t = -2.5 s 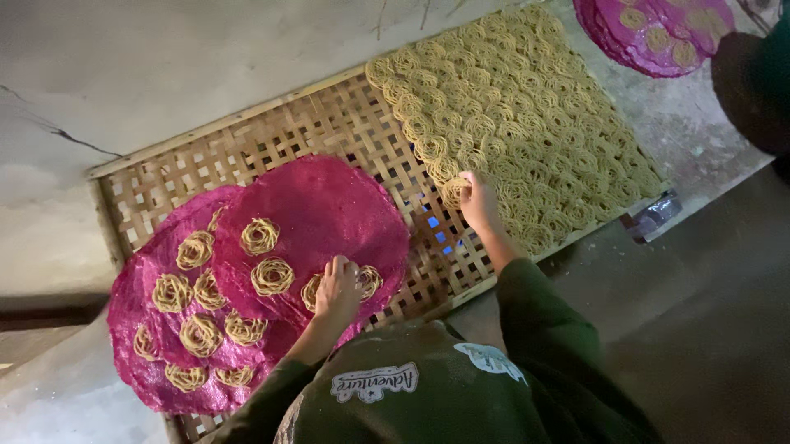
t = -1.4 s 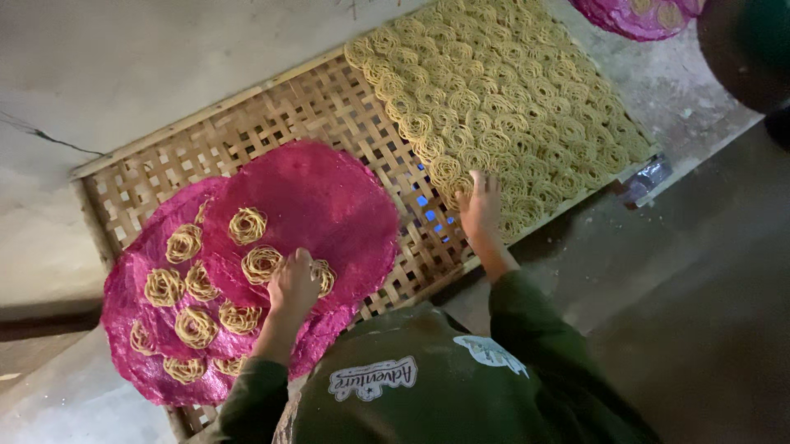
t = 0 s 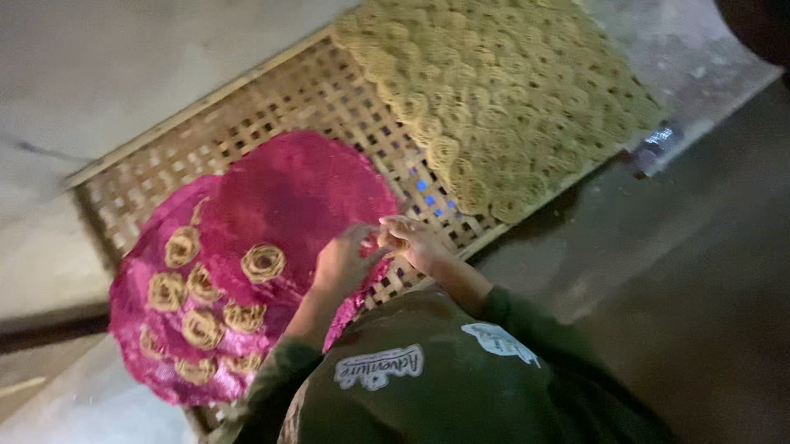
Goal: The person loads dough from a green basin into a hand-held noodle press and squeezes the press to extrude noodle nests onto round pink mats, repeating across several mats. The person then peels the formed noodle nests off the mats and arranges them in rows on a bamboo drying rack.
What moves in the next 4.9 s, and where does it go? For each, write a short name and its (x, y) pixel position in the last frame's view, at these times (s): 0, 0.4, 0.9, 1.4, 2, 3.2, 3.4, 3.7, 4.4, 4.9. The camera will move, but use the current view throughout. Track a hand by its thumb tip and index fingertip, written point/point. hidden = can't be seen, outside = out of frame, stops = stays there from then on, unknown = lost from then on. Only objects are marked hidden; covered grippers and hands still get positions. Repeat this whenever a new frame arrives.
round pink mat: (299, 220) (299, 220) (299, 220) (299, 220) (293, 216) (371, 119) (481, 65) (486, 80) stops
noodle nest: (393, 236) (483, 224) (487, 224) hidden hidden hidden hidden hidden hidden hidden
noodle nest: (263, 263) (263, 263) (272, 251) (355, 77) (316, 40) stops
noodle nest: hidden hidden hidden hidden hidden (250, 136) (250, 136) (250, 136) (250, 136) (287, 120)
left hand: (380, 244)/(370, 228) (254, 268)/(235, 255) (281, 246)/(275, 243) (259, 228)/(211, 217) (198, 220)/(174, 217) (265, 250)/(252, 240) (258, 199)/(247, 187) (267, 155)/(237, 144) (241, 159)/(210, 154) (243, 172)/(222, 168)
right hand: (386, 214)/(376, 226) (476, 214)/(484, 198) (354, 240)/(349, 226) (332, 63)/(332, 60) (307, 58)/(299, 34) (411, 93)/(414, 98) (521, 51)/(536, 41) (403, 93)/(405, 77) (307, 120)/(305, 122) (308, 108)/(306, 99)

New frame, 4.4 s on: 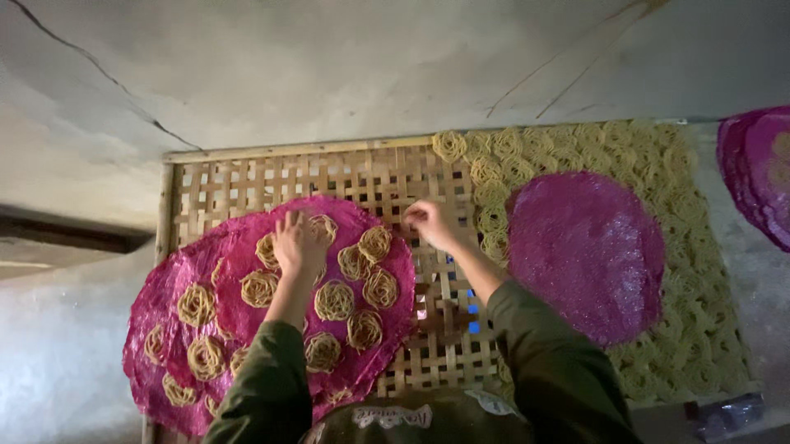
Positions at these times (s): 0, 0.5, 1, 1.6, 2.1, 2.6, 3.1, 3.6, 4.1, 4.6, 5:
noodle nest: (374, 243) (388, 228) (378, 241) (450, 174) (460, 171) stops
noodle nest: (354, 261) (354, 261) (359, 262) (355, 260) (397, 248) (437, 220) (459, 197) stops
noodle nest: (380, 287) (380, 287) (380, 287) (380, 287) (380, 287) (380, 287) (384, 291) (434, 285) (465, 222) stops
noodle nest: (321, 229) (321, 229) (321, 229) (321, 229) (321, 229) (321, 229) (321, 229) (321, 229) (324, 229) (432, 263) (464, 250)
noodle nest: (307, 273) (307, 273) (307, 273) (307, 273) (307, 273) (307, 273) (307, 273) (307, 273) (307, 273) (307, 273) (325, 271)
left hand: (326, 219)/(301, 201) (320, 230)/(305, 215) (358, 264)/(342, 249) (356, 263)/(352, 251) (394, 247)/(394, 237) (340, 238)/(327, 218) (381, 289)/(379, 272) (389, 252)/(395, 250) (327, 221)/(315, 236) (353, 269)/(345, 254) (325, 262)/(312, 244)
right hand: (402, 215)/(400, 213) (409, 203)/(411, 195) (379, 237)/(379, 228) (452, 164)/(459, 134) (402, 223)/(394, 244) (434, 208)/(434, 190) (463, 180)/(465, 152) (428, 275)/(424, 265) (464, 216)/(467, 191) (423, 256)/(420, 257) (475, 246)/(479, 227)

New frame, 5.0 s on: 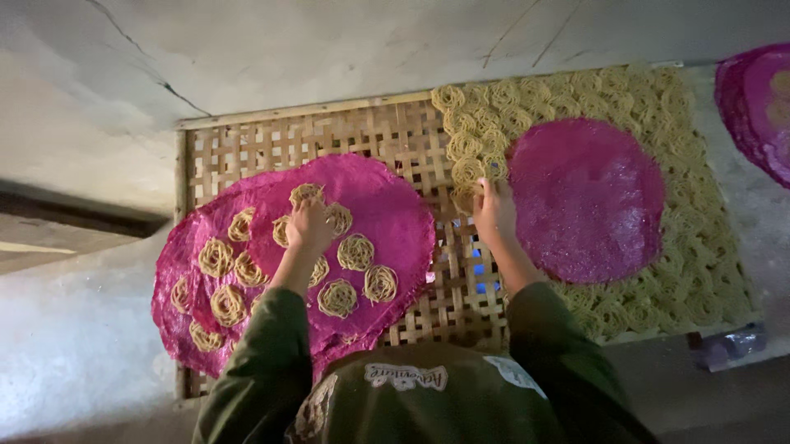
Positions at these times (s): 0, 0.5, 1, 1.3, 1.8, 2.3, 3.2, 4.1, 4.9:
noodle nest: (334, 220) (438, 241) (474, 225) (477, 226) (477, 226) (477, 226) (477, 226) (477, 226) hidden
noodle nest: (355, 252) (355, 252) (361, 251) (442, 271) (481, 253) (483, 258) (483, 258) (483, 258) hidden
noodle nest: (380, 284) (380, 284) (380, 284) (380, 284) (383, 285) (476, 294) (491, 290) (491, 290) hidden
noodle nest: (337, 297) (337, 297) (337, 297) (337, 297) (337, 297) (342, 297) (480, 322) (494, 315) hidden
noodle nest: (315, 270) (315, 270) (315, 270) (315, 270) (315, 270) (315, 270) (311, 265) (478, 342) hidden
left hand: (334, 214)/(320, 199) (381, 253)/(369, 234) (361, 248)/(356, 246) (411, 280)/(402, 264) (387, 284)/(382, 273) (344, 304)/(334, 271) (315, 272)/(300, 244) (352, 293)/(351, 280) (284, 229)/(270, 206)
right hand: (476, 189)/(479, 171) (424, 230)/(416, 226) (454, 230)/(460, 210) (431, 267)/(437, 276) (480, 253)/(489, 234) (465, 292)/(463, 279) (476, 307)/(481, 300) (479, 332)/(486, 322) (331, 231)/(318, 217)

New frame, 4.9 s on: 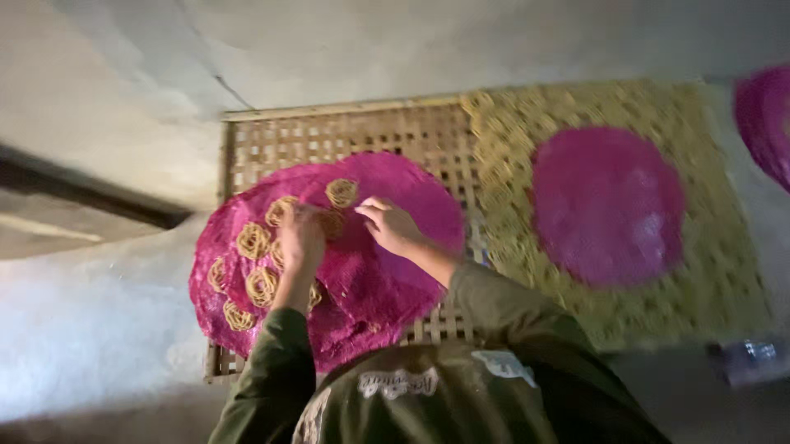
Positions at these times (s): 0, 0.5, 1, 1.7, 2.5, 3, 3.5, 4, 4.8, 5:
round pink mat: (383, 228) (383, 228) (383, 228) (383, 228) (383, 228) (492, 186) (614, 234) stops
noodle nest: (342, 192) (339, 190) (403, 132) (455, 107) stops
noodle nest: (327, 223) (331, 220) (336, 223) (366, 197) (462, 128) stops
noodle nest: hidden hidden hidden hidden hidden (359, 212) (359, 212) (411, 207) (463, 151) (463, 151)
noodle nest: hidden hidden hidden hidden hidden (319, 197) (319, 197) (319, 197) (346, 195) (406, 203)
left hand: (321, 215)/(309, 193) (326, 209)/(316, 198) (337, 217)/(328, 219) (374, 196)/(370, 189) (328, 245)/(321, 232) (312, 246)/(305, 238) (357, 209)/(343, 181) (396, 223)/(397, 207) (359, 194)/(358, 195) (393, 216)/(390, 206)
right hand: (365, 219)/(354, 205) (338, 198)/(337, 195) (394, 116)/(396, 123) (400, 152)/(393, 164) (414, 159)/(426, 141) (561, 164)/(559, 171) (641, 220)/(658, 215) (407, 194)/(404, 203) (403, 172)/(396, 182) (401, 193)/(397, 194)

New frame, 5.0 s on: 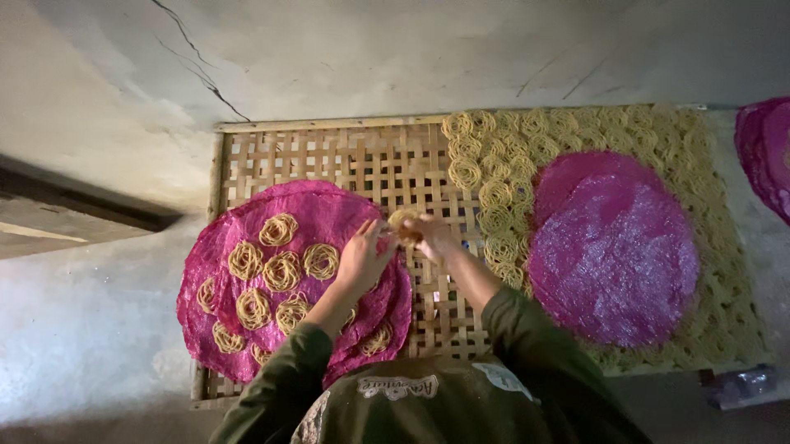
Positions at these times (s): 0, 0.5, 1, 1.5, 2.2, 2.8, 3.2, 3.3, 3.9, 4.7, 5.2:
noodle nest: (405, 226) (466, 196) stops
noodle nest: (365, 275) (366, 273) (421, 271) (468, 223) stops
noodle nest: (321, 260) (321, 260) (321, 260) (322, 260) (435, 265) (466, 253) stops
noodle nest: (278, 229) (278, 229) (278, 229) (278, 229) (281, 230) (280, 230) (281, 228) (280, 229) (439, 293) (473, 281) (473, 281)
noodle nest: (339, 311) (339, 311) (339, 311) (339, 311) (339, 311) (339, 311) (339, 311) (339, 311) (363, 321) (396, 337) (475, 308)
left hand: (391, 240)/(388, 229) (364, 269)/(354, 249) (391, 267)/(393, 261) (324, 251)/(314, 240) (296, 227)/(277, 219) (272, 221)/(254, 207) (273, 221)/(257, 211) (276, 215)/(262, 204) (367, 302)/(359, 268) (394, 335)/(396, 325) (283, 270)/(280, 251)
right hand: (399, 216)/(396, 215) (469, 183)/(474, 168) (411, 252)/(400, 261) (468, 215)/(472, 197) (424, 253)/(418, 252) (437, 256)/(442, 239) (407, 270)/(409, 259) (402, 270)/(405, 259) (429, 276)/(426, 287) (391, 310)/(377, 309) (478, 297)/(485, 288)

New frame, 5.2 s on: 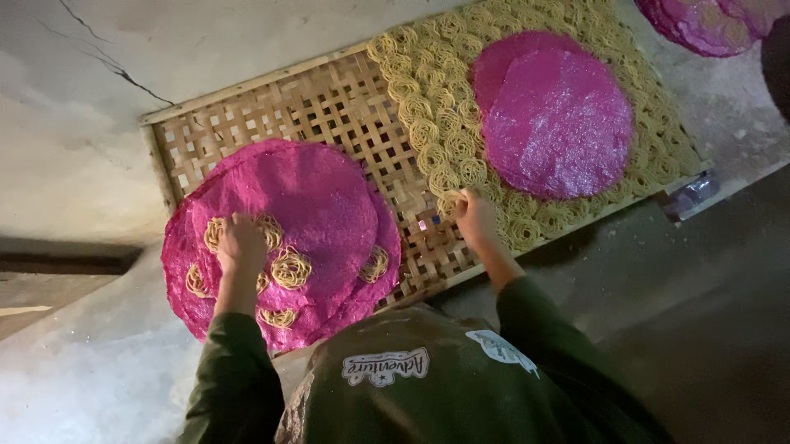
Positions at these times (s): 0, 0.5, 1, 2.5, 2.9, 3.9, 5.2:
noodle nest: (264, 232) (380, 245) (453, 232) hidden hidden hidden hidden
noodle nest: (290, 268) (290, 268) (293, 269) (459, 233) hidden hidden hidden
noodle nest: (219, 234) (219, 234) (219, 234) (219, 234) (223, 234) (350, 64) (346, 51)
noodle nest: (246, 276) (246, 276) (246, 276) (246, 276) (246, 276) (246, 276) (232, 252)
left hand: (262, 232)/(253, 216) (375, 254)/(370, 245) (292, 282)/(284, 255) (215, 254)/(195, 237) (219, 239)/(199, 235) (224, 192)/(182, 184) (236, 246)/(235, 250)
right hand: (452, 193)/(456, 183) (390, 241)/(378, 243) (456, 223)/(464, 212) (460, 219)/(467, 215) (362, 208)/(365, 196) (337, 47)/(340, 48) (274, 242)/(257, 235)

